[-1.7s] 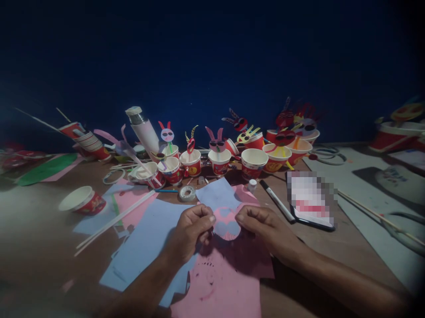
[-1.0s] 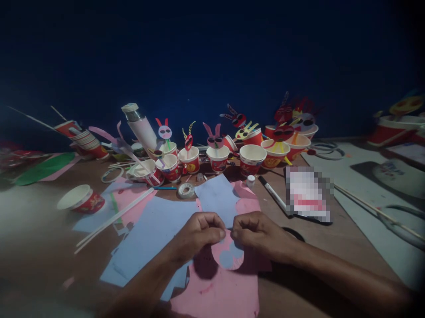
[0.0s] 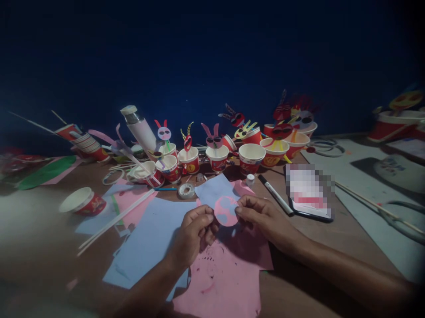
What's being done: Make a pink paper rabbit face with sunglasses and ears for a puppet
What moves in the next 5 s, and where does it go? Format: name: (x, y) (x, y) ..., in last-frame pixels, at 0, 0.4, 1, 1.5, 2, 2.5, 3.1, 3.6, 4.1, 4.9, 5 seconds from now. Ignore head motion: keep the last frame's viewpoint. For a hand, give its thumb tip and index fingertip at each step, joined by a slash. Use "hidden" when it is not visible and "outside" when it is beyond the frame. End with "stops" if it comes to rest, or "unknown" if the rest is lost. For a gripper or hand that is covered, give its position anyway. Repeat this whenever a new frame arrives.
pink paper circle with blue sunglasses: (226, 211) (225, 212) (227, 208) (223, 205) (223, 205) (222, 210) (202, 223) (205, 286) (209, 283) (214, 268) (212, 267)
left hand: (213, 217)/(215, 223) (218, 219)/(214, 226) (219, 220)/(219, 223) (218, 215)/(213, 225) (220, 218)/(218, 224) (218, 214)/(217, 220) (201, 225)/(200, 226) (195, 291)/(199, 301) (201, 288)/(193, 302) (206, 272)/(199, 288) (207, 271)/(200, 286)
right hand: (233, 208)/(241, 217) (232, 211)/(239, 220) (229, 217)/(236, 224) (231, 208)/(239, 227) (229, 215)/(242, 227) (228, 219)/(240, 232) (243, 209)/(247, 221) (257, 219)/(262, 225) (268, 223)/(273, 229) (272, 189)/(282, 193) (270, 189)/(280, 192)

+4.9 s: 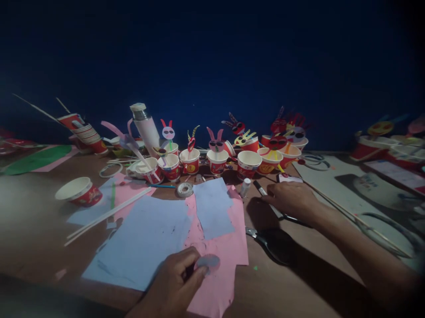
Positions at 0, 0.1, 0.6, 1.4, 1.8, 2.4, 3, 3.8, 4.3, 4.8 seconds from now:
pink paper circle with blue sunglasses: (208, 263) (206, 262) (205, 249) hidden hidden hidden (211, 255) stops
white marker pen: (266, 195) (266, 196) (275, 188) (249, 225) (253, 228) (265, 213) (242, 209) (234, 228) (255, 237) (279, 201)
black marker cap: (257, 185) (257, 185) (265, 180) (233, 228) (237, 233) (249, 216) (227, 207) (206, 246) (221, 271) (214, 284)
black-handled scissors: (264, 241) (264, 241) (264, 241) (264, 241) (284, 237) (291, 225) (288, 230) stops
left hand: (200, 266)/(193, 280) (201, 264)/(194, 279) (205, 252)/(204, 226) (235, 282)/(236, 245) (241, 288)/(235, 244) (241, 288)/(236, 245) (190, 239)/(199, 236) (209, 250)/(209, 250) (226, 276)/(238, 282) unknown
right hand: (265, 194)/(274, 198) (264, 194)/(272, 197) (278, 190)/(281, 195) (258, 230)/(256, 230) (268, 230)/(262, 227) (272, 219)/(274, 216) (251, 217)/(241, 209) (226, 240)/(218, 235) (233, 254)/(232, 271) (253, 202)/(246, 201)

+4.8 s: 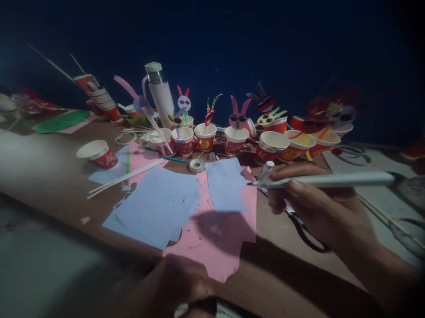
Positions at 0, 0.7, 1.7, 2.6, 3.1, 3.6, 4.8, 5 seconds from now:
white marker pen: (329, 181) (242, 211) (229, 208) (240, 214) (241, 214) (245, 210) (243, 201) (246, 201)
black marker cap: (220, 254) (209, 263) hidden hidden hidden hidden hidden hidden
right hand: (284, 181)/(273, 179) (219, 211)/(224, 216) (216, 216)/(211, 210) (218, 223)/(214, 216) (220, 221)/(213, 212) (226, 217)/(226, 215) (226, 203)/(226, 200) (228, 202)/(228, 201)

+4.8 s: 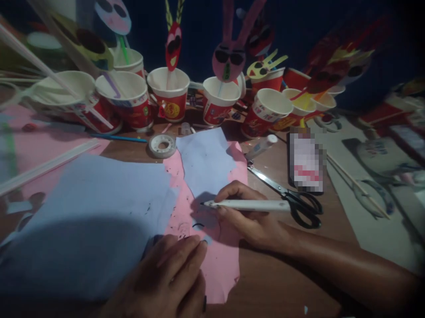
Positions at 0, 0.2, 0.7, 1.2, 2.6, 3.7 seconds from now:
white marker pen: (247, 205) (252, 206) (261, 217) (270, 229) (250, 229) (258, 231)
left hand: (206, 301)/(200, 279) (208, 298)/(201, 280) (208, 286)/(207, 281) (207, 285)/(206, 284) (210, 286)/(210, 280) (204, 294)/(209, 286)
right hand: (220, 211)/(220, 206) (223, 208)/(223, 206) (230, 218)/(226, 206) (231, 230)/(234, 228) (217, 229)/(217, 236) (230, 227)/(232, 234)

